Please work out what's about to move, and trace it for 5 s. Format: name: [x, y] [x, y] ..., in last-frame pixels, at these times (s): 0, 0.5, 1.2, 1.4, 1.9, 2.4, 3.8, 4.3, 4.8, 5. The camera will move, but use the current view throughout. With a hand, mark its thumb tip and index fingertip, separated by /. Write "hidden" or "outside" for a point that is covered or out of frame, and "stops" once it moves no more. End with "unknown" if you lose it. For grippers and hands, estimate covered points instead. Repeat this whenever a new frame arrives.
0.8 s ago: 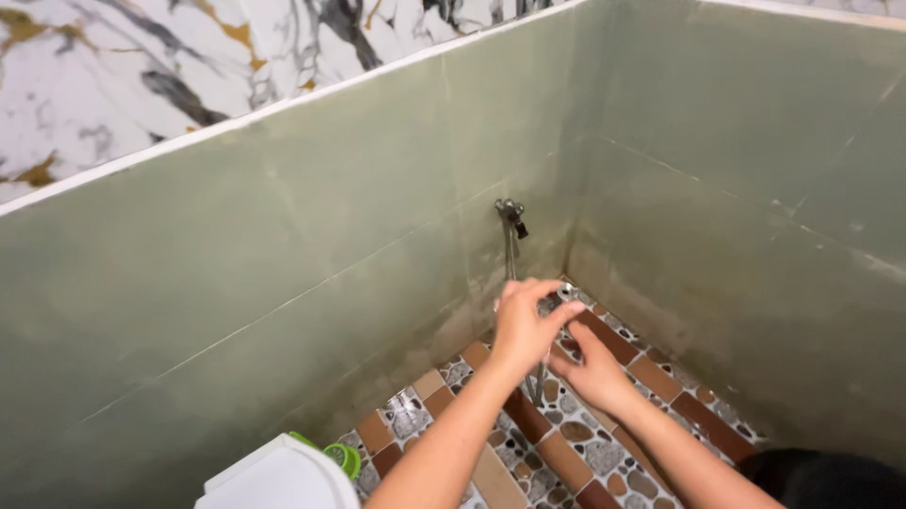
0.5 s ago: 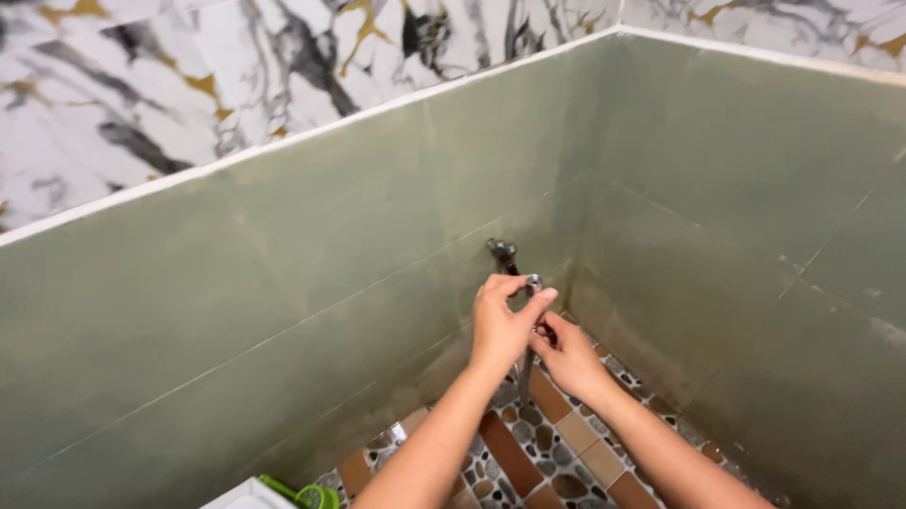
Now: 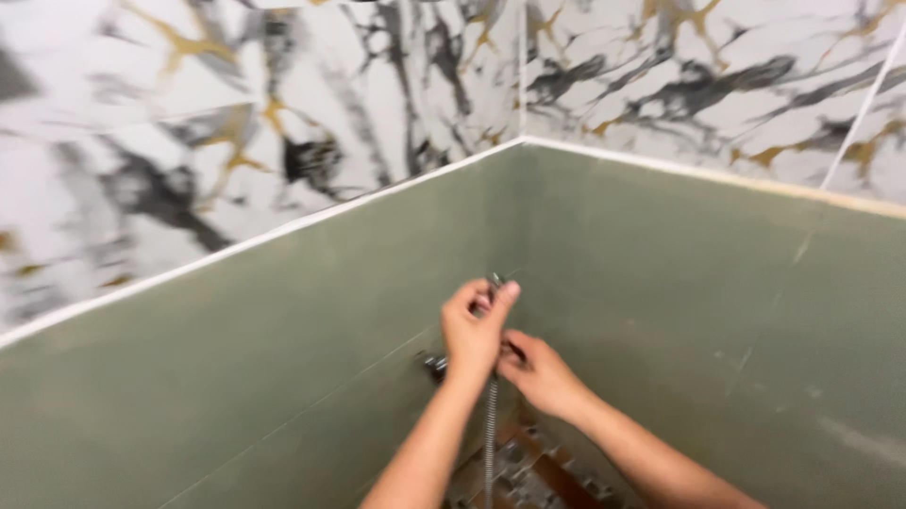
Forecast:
flexible metal shower hose: [490, 424] [537, 281] [440, 167] [397, 152] [364, 83] [331, 71] [270, 49] [272, 71] [351, 132] [391, 171]
left hand: [513, 288]/[499, 297] [557, 128]/[545, 140] [444, 48]/[420, 38] [384, 7]/outside outside outside outside outside [346, 62]/[326, 37] [395, 147]/[380, 133]
right hand: [494, 361]/[491, 346] [540, 201]/[534, 193] [438, 56]/[430, 36] [388, 29]/[380, 9] outside outside outside outside [336, 48]/[324, 32] [381, 122]/[371, 109]

